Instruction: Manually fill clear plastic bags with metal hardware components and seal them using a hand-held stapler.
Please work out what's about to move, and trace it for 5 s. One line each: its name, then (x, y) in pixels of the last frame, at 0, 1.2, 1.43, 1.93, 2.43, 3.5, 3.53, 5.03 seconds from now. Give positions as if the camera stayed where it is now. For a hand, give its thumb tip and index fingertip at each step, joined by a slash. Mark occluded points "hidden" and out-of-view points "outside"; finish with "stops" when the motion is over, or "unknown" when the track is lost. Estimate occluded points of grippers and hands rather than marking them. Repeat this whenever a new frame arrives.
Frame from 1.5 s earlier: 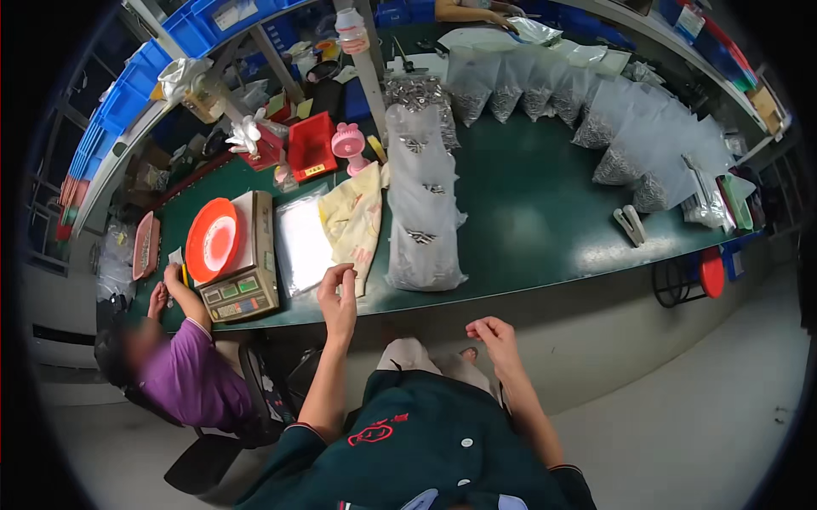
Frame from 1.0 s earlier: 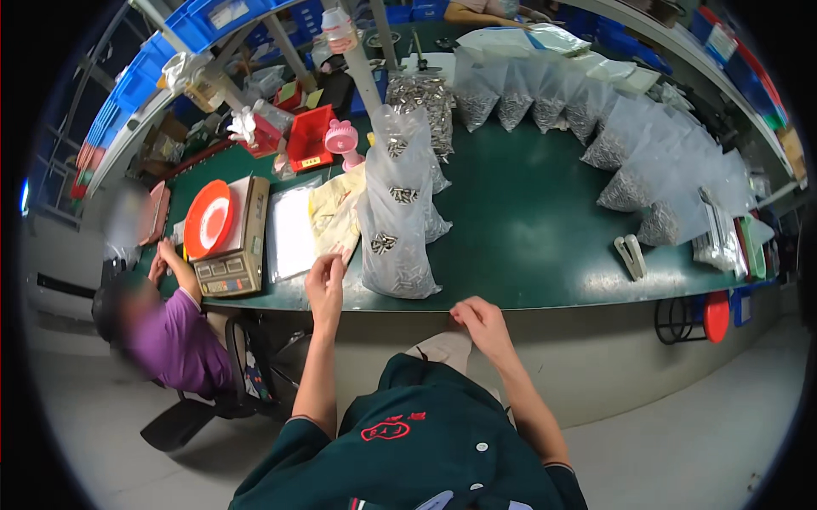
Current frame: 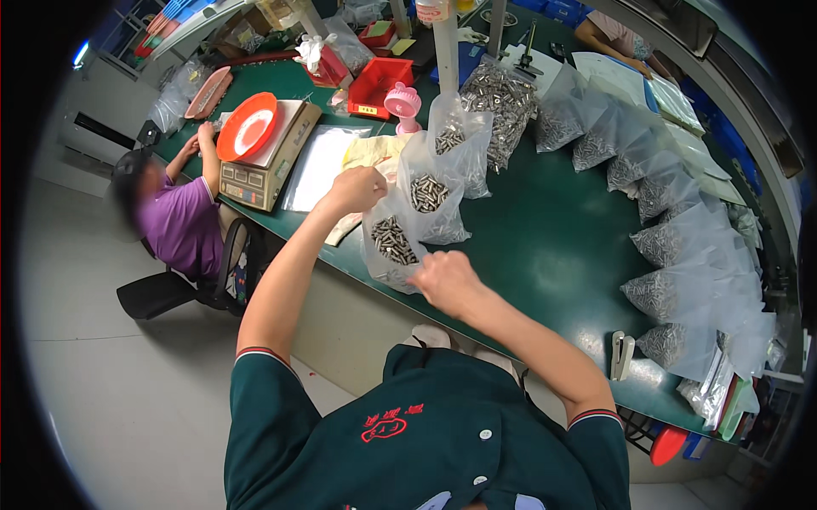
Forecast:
clear plastic bag of metal pins: (393, 247) (537, 314) (539, 314) (537, 315) (534, 308) (531, 315) stops
left hand: (374, 195)/(375, 196) (493, 301)/(509, 273) (514, 320)/(526, 285) (522, 314)/(533, 292) (497, 290)/(500, 290) (506, 324)/(518, 315) (503, 324)/(515, 317) (502, 282)/(494, 305)
right hand: (408, 285)/(425, 282) (571, 355)/(579, 345) (573, 354)/(580, 330) (559, 340)/(572, 314) (574, 333)/(572, 332) (553, 348)/(558, 331) (553, 350)/(556, 335) (596, 330)/(579, 347)

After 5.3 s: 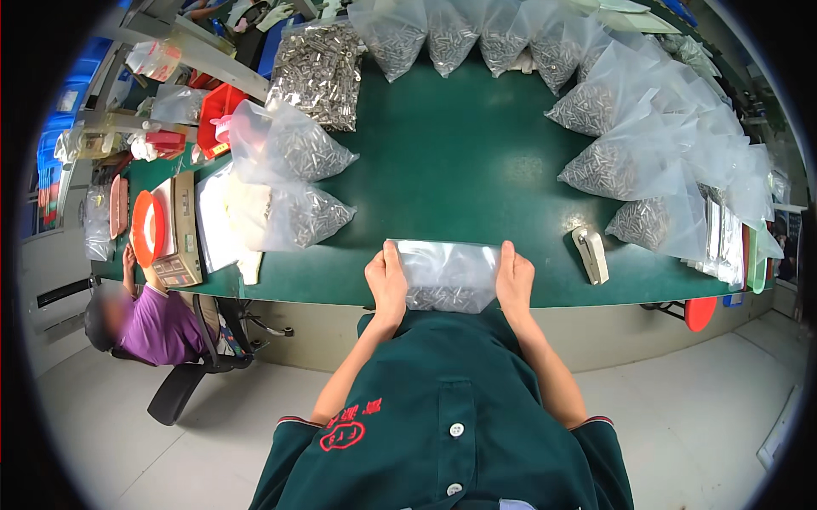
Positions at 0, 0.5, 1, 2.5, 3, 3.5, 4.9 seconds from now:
left hand: (384, 243)/(392, 270) (390, 239)/(395, 266) (386, 224)/(393, 244) (449, 243)/(453, 230) (452, 256)/(440, 248) (453, 253)/(437, 248) (401, 252)/(405, 250)
right hand: (503, 244)/(499, 270) (488, 245)/(484, 271) (490, 230)/(494, 257) (464, 232)/(478, 244) (472, 238)/(486, 252) (492, 261)/(493, 253) (495, 258)/(497, 259)

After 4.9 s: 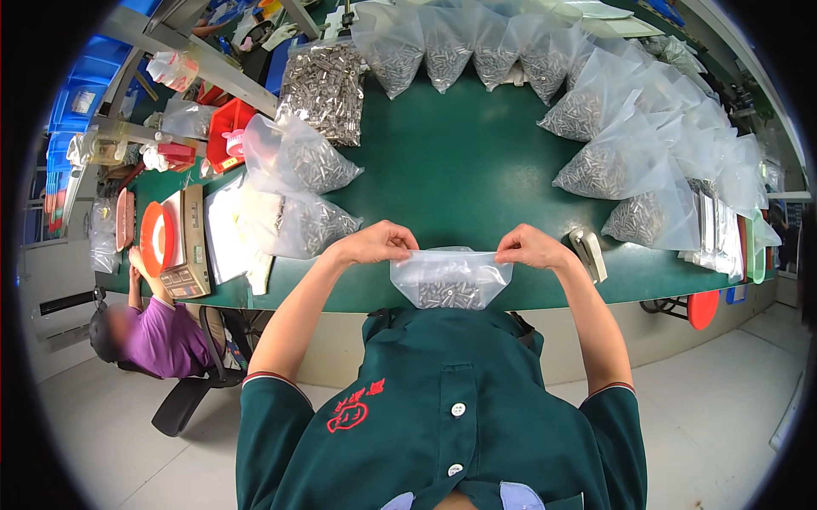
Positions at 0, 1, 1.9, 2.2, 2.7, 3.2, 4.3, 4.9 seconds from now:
left hand: (406, 258)/(410, 257) (413, 255)/(409, 253) (445, 245)/(433, 246) (449, 241)/(437, 246) (453, 264)/(444, 246) (452, 275)/(442, 268) (411, 265)/(402, 269) (416, 264)/(420, 253)
right hand: (496, 261)/(497, 263) (492, 258)/(491, 260) (495, 256)/(496, 262) (487, 256)/(491, 261) (478, 258)/(484, 266) (481, 267)/(482, 274) (497, 273)/(500, 276) (496, 265)/(494, 267)

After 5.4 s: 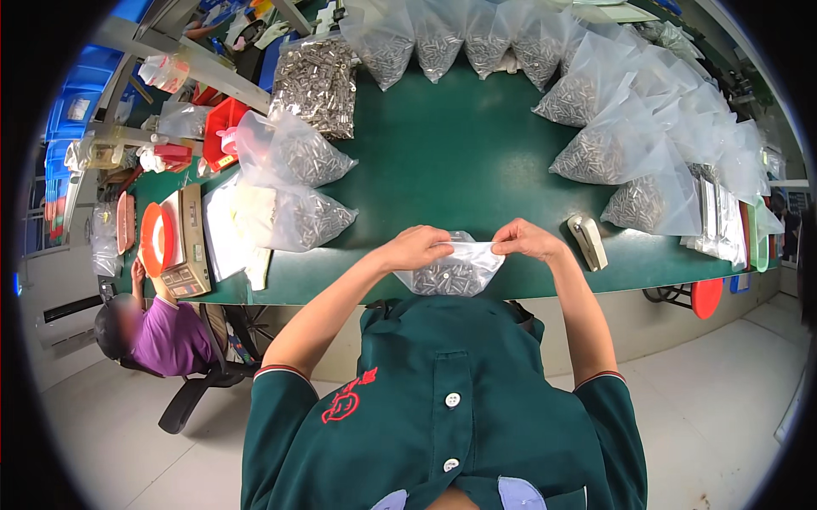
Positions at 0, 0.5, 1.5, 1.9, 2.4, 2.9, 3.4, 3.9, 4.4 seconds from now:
beige hand-held stapler: (587, 241) (587, 241) (588, 228) (524, 218) (512, 220) (510, 220) (508, 217) (502, 217) (479, 216)
left hand: (447, 250)/(439, 251) (441, 253)/(435, 254) (461, 250)/(457, 257) (461, 250)/(457, 254) (461, 251)/(462, 250) (462, 252)/(462, 251) (461, 253)/(462, 252) (461, 251)/(461, 251) (462, 254)/(449, 253)
right hand: (490, 253)/(487, 255) (603, 247)/(562, 247) (584, 229)/(590, 217) (512, 223)/(518, 205) (500, 226)/(507, 207) (495, 218)/(503, 208) (492, 205)/(496, 216) (485, 203)/(491, 212) (463, 203)/(470, 211)

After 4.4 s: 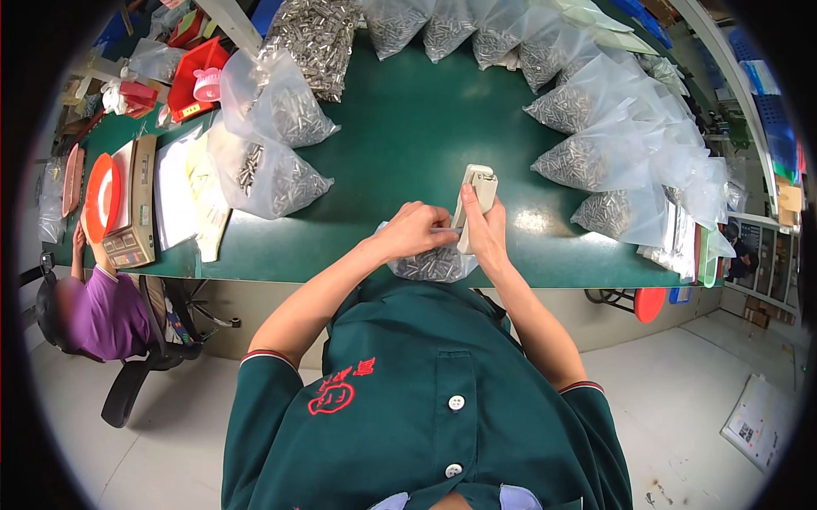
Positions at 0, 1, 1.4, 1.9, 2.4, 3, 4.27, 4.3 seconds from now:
beige hand-held stapler: (475, 203) (475, 203) (444, 197) (448, 196) (443, 196) (396, 191) (550, 225) (549, 229)
left hand: (450, 238)/(435, 236) (406, 233)/(400, 232) (408, 232)/(406, 230) (396, 235)/(392, 229) (382, 228)/(383, 226) (372, 232)/(366, 230) (387, 226)/(390, 226) (386, 226)/(389, 226)
right hand: (462, 186)/(461, 196) (463, 183)/(462, 196) (430, 176)/(434, 190) (438, 175)/(436, 191) (429, 176)/(432, 189) (383, 171)/(392, 183) (532, 227)/(554, 228) (532, 230)/(554, 230)

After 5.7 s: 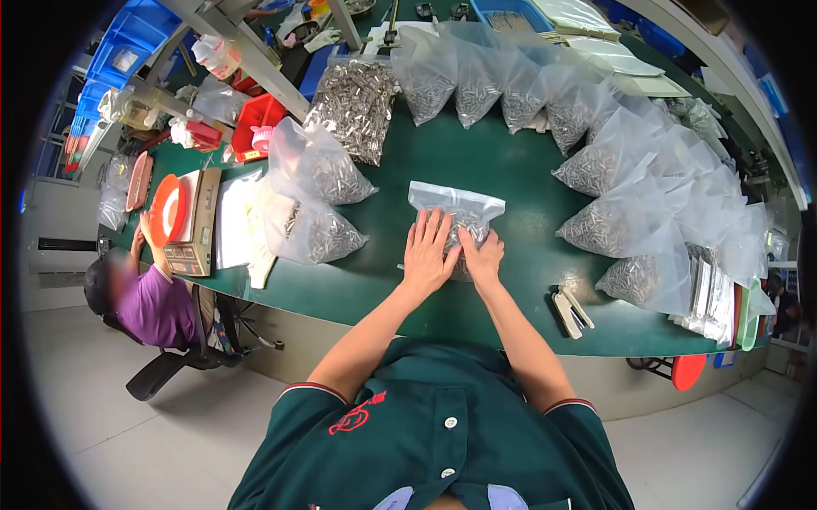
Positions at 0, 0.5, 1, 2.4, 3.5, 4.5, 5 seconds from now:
clear plastic bag of metal pins: (453, 229) (449, 217) (452, 240) (410, 139) (393, 172) (412, 172) (419, 176)
left hand: (455, 252)/(444, 220) (440, 232)/(405, 233) (438, 255)/(417, 271) (417, 186)/(405, 162) (339, 295)/(337, 288) (315, 257)/(313, 252) (320, 262)/(317, 257)
right hand: (455, 236)/(486, 234) (451, 226)/(479, 224) (464, 257)/(472, 255) (408, 187)/(418, 155) (338, 248)/(339, 238) (406, 181)/(416, 151) (393, 184)/(408, 148)

